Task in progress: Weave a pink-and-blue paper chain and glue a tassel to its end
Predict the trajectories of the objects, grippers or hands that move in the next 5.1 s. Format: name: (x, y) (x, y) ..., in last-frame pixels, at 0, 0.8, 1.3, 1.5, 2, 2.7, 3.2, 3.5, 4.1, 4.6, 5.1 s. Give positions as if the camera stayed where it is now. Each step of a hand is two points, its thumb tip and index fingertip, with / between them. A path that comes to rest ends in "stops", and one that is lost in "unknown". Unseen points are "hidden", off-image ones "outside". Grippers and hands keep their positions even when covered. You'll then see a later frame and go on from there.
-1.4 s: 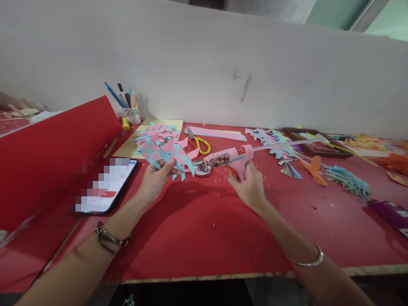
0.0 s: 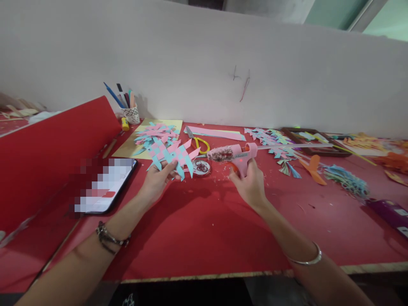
pink hot glue gun: (237, 156) (236, 156) (237, 155) (235, 156) (231, 158) (244, 151) (247, 160) (251, 162) stops
pink-and-blue woven paper chain: (171, 155) (171, 155) (171, 155) (171, 155) (171, 155) (171, 154) (155, 145) (152, 144) (152, 143) (155, 144) (157, 147)
small pink-and-blue woven paper piece: (179, 175) (179, 175) (179, 175) (179, 175) (179, 175) (179, 175) (179, 175) (179, 175) (175, 175) (176, 182) (182, 184)
left hand: (180, 161)/(172, 168) (180, 161)/(171, 170) (180, 162)/(172, 170) (180, 162)/(173, 170) (180, 162)/(174, 170) (179, 161)/(171, 167) (164, 153)/(155, 159) (161, 150)/(153, 157) (164, 150)/(155, 157) (167, 153)/(158, 159) (170, 153)/(162, 159)
right hand: (232, 169)/(237, 166) (232, 169)/(237, 164) (232, 169)/(238, 165) (231, 169)/(235, 164) (227, 171)/(232, 164) (236, 164)/(243, 158) (246, 166)/(255, 167) (212, 170)/(210, 173) (185, 174)/(179, 167) (184, 181)/(176, 176) (194, 178)/(184, 176)

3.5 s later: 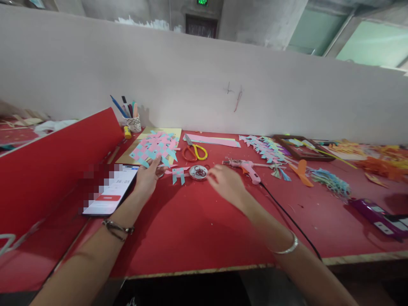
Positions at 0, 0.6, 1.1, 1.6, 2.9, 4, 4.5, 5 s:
pink-and-blue woven paper chain: (155, 150) (155, 150) (158, 151) (159, 153) (167, 159) (178, 165) (180, 167) (182, 167)
small pink-and-blue woven paper piece: (178, 174) (176, 179) (177, 186) (182, 187) (195, 193) (207, 172) (207, 177) (208, 177)
left hand: (163, 157)/(155, 162) (166, 157)/(157, 163) (169, 159)/(160, 164) (171, 159)/(164, 165) (176, 164)/(166, 170) (184, 171)/(179, 178) (185, 173)/(185, 179) (186, 175)/(185, 180)
right hand: (210, 174)/(208, 177) (184, 178)/(178, 172) (184, 185)/(176, 181) (193, 182)/(184, 181) (197, 196)/(195, 175) (207, 174)/(210, 177) (205, 174)/(206, 175) (205, 175)/(204, 174)

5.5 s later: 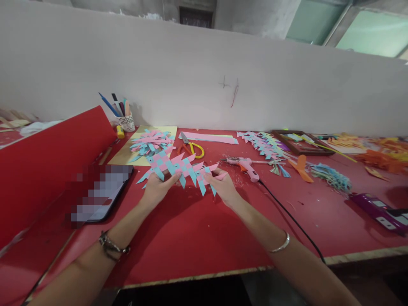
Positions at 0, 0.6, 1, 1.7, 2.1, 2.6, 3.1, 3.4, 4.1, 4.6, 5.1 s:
pink-and-blue woven paper chain: (177, 167) (177, 168) (182, 184) (186, 185) (185, 187) (185, 188) (182, 194) (180, 195) (177, 202) stops
small pink-and-blue woven paper piece: (205, 176) (205, 176) (204, 181) (204, 182) (203, 183) (202, 183) (200, 185) (200, 186) (199, 188) stops
left hand: (181, 173)/(179, 180) (181, 170)/(179, 181) (114, 164)/(123, 181) (179, 194)/(175, 175) (173, 185)/(169, 170) (186, 185)/(184, 179) (187, 186)/(184, 184) (185, 185)/(179, 183) (185, 196)/(180, 188) (184, 197)/(187, 180) (184, 195)/(186, 183)
right hand: (200, 174)/(201, 174) (201, 173)/(201, 174) (197, 180)/(196, 179) (197, 181)/(195, 181) (197, 181)/(194, 180) (196, 181)/(195, 184) (195, 182)/(195, 184) (194, 183)/(195, 184) (194, 187)/(194, 190) (194, 187)/(192, 187) (193, 190)/(194, 194)

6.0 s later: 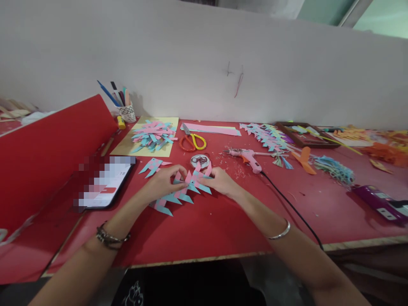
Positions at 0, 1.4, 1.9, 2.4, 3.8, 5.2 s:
pink-and-blue woven paper chain: (178, 192) (178, 191) (178, 191) (179, 190) (180, 192) (196, 156)
small pink-and-blue woven paper piece: (200, 179) (200, 178) (200, 178) (200, 178) (202, 179) (217, 162)
left hand: (186, 184)/(185, 179) (187, 184)/(185, 178) (186, 185)/(186, 171) (187, 183)/(189, 166) (186, 184)/(189, 168) (198, 162)/(203, 167)
right hand: (196, 181)/(198, 184) (197, 181)/(201, 185) (196, 179)/(200, 184) (195, 178)/(197, 181) (192, 180)/(193, 182) (209, 158)/(208, 160)

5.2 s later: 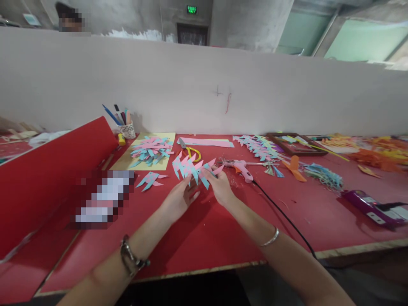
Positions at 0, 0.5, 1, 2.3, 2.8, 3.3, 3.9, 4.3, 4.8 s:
pink-and-blue woven paper chain: (189, 168) (181, 166) (182, 164) (179, 168) (178, 169) (179, 169) (182, 163) (181, 168) (182, 169)
left hand: (192, 174)/(197, 178) (195, 173)/(191, 176) (189, 172)/(188, 172) (191, 176)/(187, 185) (192, 174)/(188, 183) (191, 174)/(189, 180) (190, 179)/(190, 181) (190, 181)/(184, 188) unknown
right hand: (201, 169)/(201, 172) (200, 171)/(201, 174) (200, 172)/(200, 172) (196, 175)/(197, 178) (196, 175)/(197, 178) (197, 175)/(198, 174) (201, 172)/(203, 170) stops

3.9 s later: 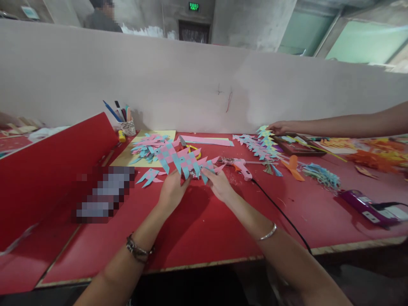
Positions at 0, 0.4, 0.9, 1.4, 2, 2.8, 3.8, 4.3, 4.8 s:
left hand: (190, 176)/(190, 178) (190, 178)/(184, 185) unknown

